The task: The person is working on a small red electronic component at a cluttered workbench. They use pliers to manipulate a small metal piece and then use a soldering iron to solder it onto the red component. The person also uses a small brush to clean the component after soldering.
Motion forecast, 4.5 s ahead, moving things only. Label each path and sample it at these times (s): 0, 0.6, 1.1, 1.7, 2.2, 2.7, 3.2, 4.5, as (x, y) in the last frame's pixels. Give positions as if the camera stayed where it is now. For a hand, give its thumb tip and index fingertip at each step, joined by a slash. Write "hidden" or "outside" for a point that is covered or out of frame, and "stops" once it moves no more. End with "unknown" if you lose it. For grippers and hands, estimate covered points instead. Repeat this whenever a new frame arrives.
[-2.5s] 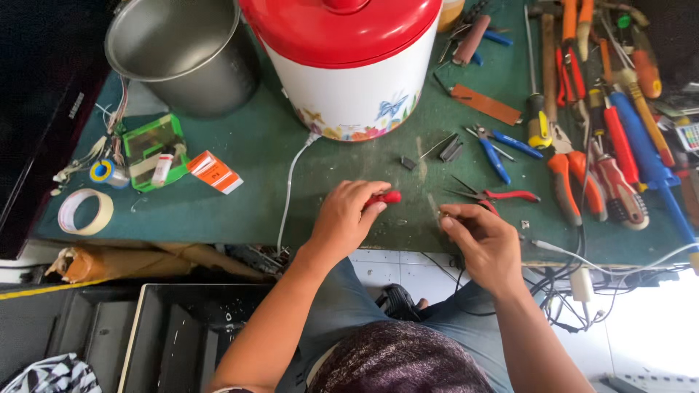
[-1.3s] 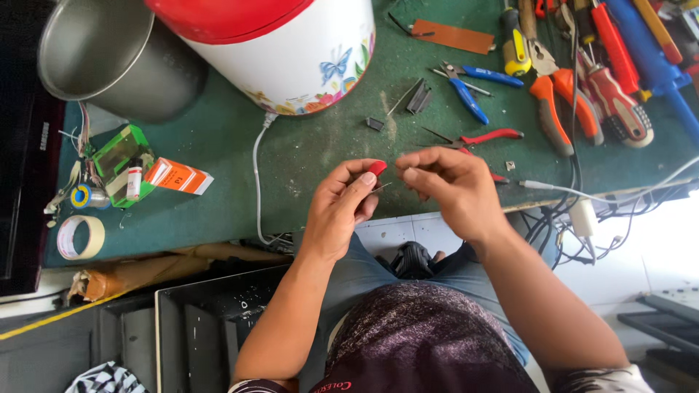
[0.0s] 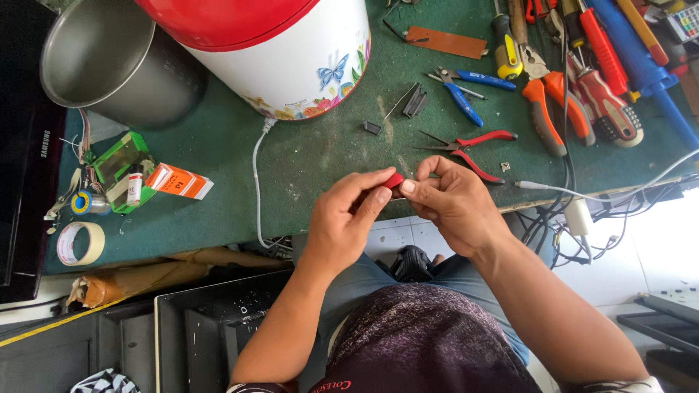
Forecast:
small red stapler-like component: (388, 183) (382, 181) (377, 189) (392, 187) (397, 195) (367, 160) (378, 170) (378, 189)
small metal piece: hidden (390, 189) (388, 194) (401, 190) (390, 189) (370, 187) (392, 183) hidden
left hand: (389, 189)/(393, 170) (388, 196)/(382, 161) (372, 204)/(368, 173) (386, 209)/(387, 179) (405, 215)/(405, 178) (375, 185)/(371, 131) (398, 193)/(380, 152) (373, 210)/(374, 166)
right hand: (404, 186)/(418, 178) (406, 183)/(420, 167) (405, 194)/(421, 161) (413, 189)/(441, 139) (416, 215)/(424, 161) (390, 204)/(400, 188) (414, 199)/(418, 179) (402, 213)/(403, 170)

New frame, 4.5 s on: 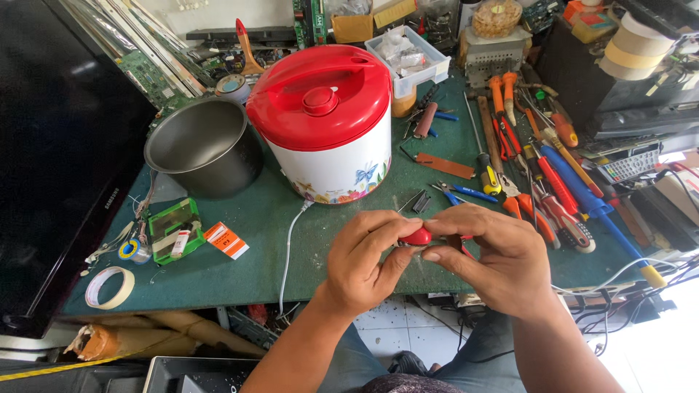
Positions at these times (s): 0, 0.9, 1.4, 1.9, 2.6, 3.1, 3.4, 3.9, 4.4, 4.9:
small red stapler-like component: (413, 237) (409, 246) (409, 244) (405, 242) (400, 244) (402, 244) (398, 241) (382, 244) (354, 236) (356, 242)
left hand: (410, 248)/(413, 221) (419, 257)/(407, 241) (421, 257)/(407, 238) (410, 258)/(405, 230) (409, 257)/(397, 224) (408, 257)/(394, 227) (404, 251)/(394, 226) (387, 255)/(380, 234) (361, 243)/(354, 230) (357, 244)/(356, 229)
right hand: (426, 257)/(428, 228) (432, 256)/(432, 230) (430, 255)/(432, 228) (424, 247)/(423, 223) (418, 252)/(420, 233) (421, 250)/(426, 229) (424, 249)/(423, 228) (400, 246)/(396, 229) (415, 232)/(408, 224) (411, 236)/(408, 226)

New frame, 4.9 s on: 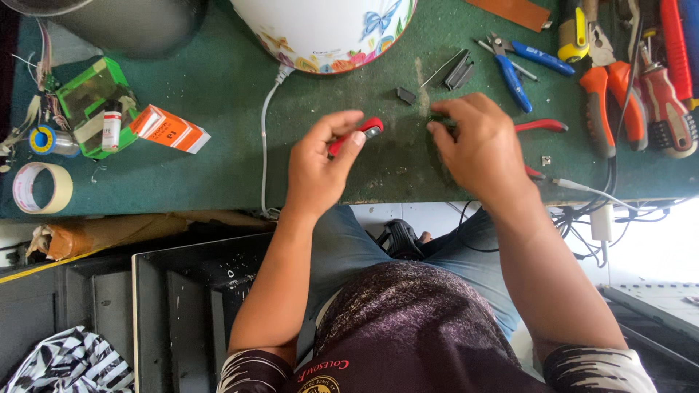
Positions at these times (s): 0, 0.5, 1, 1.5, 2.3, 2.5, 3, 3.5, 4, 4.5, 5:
small red stapler-like component: (358, 133) (360, 138) (360, 138) (360, 138) (360, 138) (360, 138) (372, 128) (371, 137) (391, 146) (402, 155) (403, 160)
small metal piece: hidden (431, 175) (442, 198) (438, 203) (425, 211) (419, 192) (418, 168) (417, 143) (421, 132) (418, 145) (420, 156)
left hand: (360, 136)/(358, 113) (387, 163)/(389, 148) (437, 199)/(438, 190) (436, 208)/(430, 200) (427, 218)/(422, 210) (412, 200)/(410, 186) (368, 140)/(369, 126) (366, 146)/(373, 134) (388, 141)/(394, 125) (403, 148)/(407, 117) (398, 147)/(406, 127)
right hand: (435, 122)/(434, 108) (438, 178)/(439, 172) (441, 207)/(448, 186) (441, 213)/(444, 198) (431, 221)/(430, 205) (428, 198)/(429, 189) (415, 137)/(418, 124) (410, 148)/(416, 132) (421, 132)/(426, 121) (414, 155)/(420, 133) (420, 154)/(429, 142)

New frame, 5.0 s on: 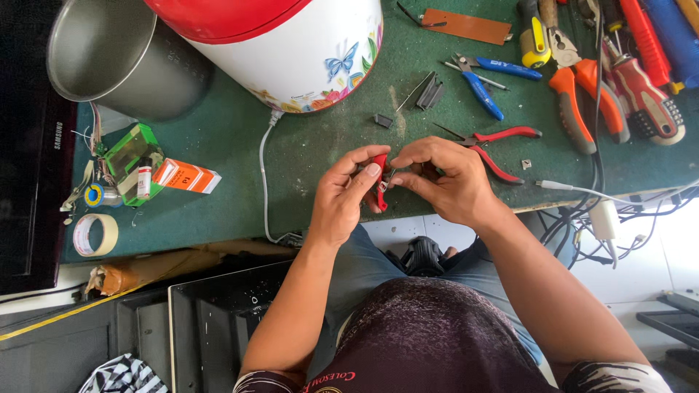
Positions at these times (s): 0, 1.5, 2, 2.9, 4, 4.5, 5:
small red stapler-like component: (380, 180) (386, 172) (388, 179) (388, 180) (358, 170) (353, 175) (353, 175)
small metal piece: (390, 176) (390, 186) (393, 191) (388, 193) hidden (400, 208) (415, 234)
left hand: (374, 169)/(381, 150) (377, 172)/(381, 158) (382, 180)/(382, 166) (384, 182)/(376, 168) (357, 169)/(352, 156) (401, 213)/(400, 209) (408, 228)/(408, 232)
right hand: (391, 174)/(396, 162) (394, 180)/(402, 180) (392, 188)/(400, 187) (388, 192)/(394, 191) (414, 147)/(420, 145) (403, 215)/(402, 210) (429, 240)/(432, 240)

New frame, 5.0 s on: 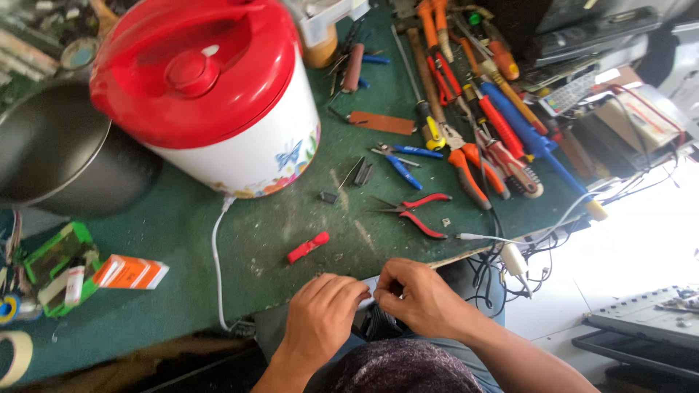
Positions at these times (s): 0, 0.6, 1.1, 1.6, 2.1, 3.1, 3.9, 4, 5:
small metal piece: (370, 294) (371, 312) hidden hidden hidden hidden (380, 303) stops
left hand: (363, 289)/(364, 292) (367, 312)/(367, 318) (367, 318)/(370, 330) (370, 322)/(379, 333) (364, 310)/(372, 328) (367, 300)/(383, 305) (374, 302)/(379, 297) (373, 302)/(378, 298) (371, 305)/(377, 314)
right hand: (383, 298)/(386, 297) (379, 318)/(375, 306) (386, 330)/(373, 318) (389, 336)/(377, 318) (388, 322)/(382, 307) (378, 313)/(377, 296) (383, 306)/(381, 300) (384, 306)/(381, 300) (381, 310)/(377, 307)

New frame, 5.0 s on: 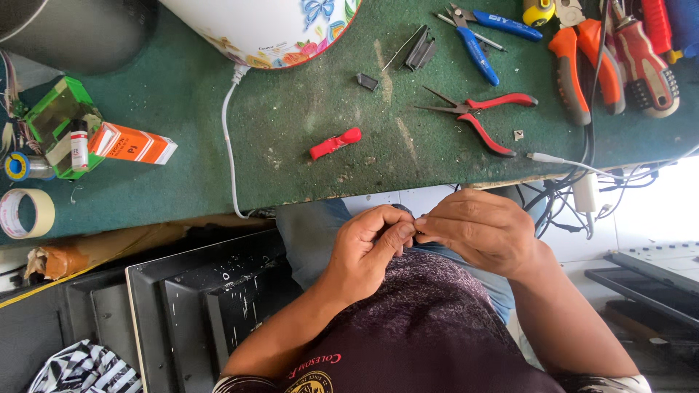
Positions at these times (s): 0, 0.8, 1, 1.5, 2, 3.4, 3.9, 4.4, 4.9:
small metal piece: (414, 224) (413, 223) (409, 221) (407, 221) (415, 219) (377, 213) (382, 216) (383, 218) (388, 220)
red-handled needle-nose pliers: (476, 110) (476, 110) (476, 110) (476, 110) (476, 110) (478, 194) (443, 241) stops
left hand: (407, 222)/(413, 233) (401, 215)/(408, 217) (399, 214)/(404, 220) (398, 215)/(403, 229) (409, 217)/(411, 213) (376, 222)/(379, 209) (376, 220)/(382, 211) (377, 219)/(385, 214) (384, 229)/(388, 215)
right hand: (421, 233)/(417, 229) (418, 226)/(416, 222) (421, 222)/(411, 222) (418, 225)/(413, 226) (415, 223)/(416, 212) (495, 199)/(480, 242) (441, 253)/(439, 256) (441, 250)/(446, 256) (444, 250)/(449, 260)

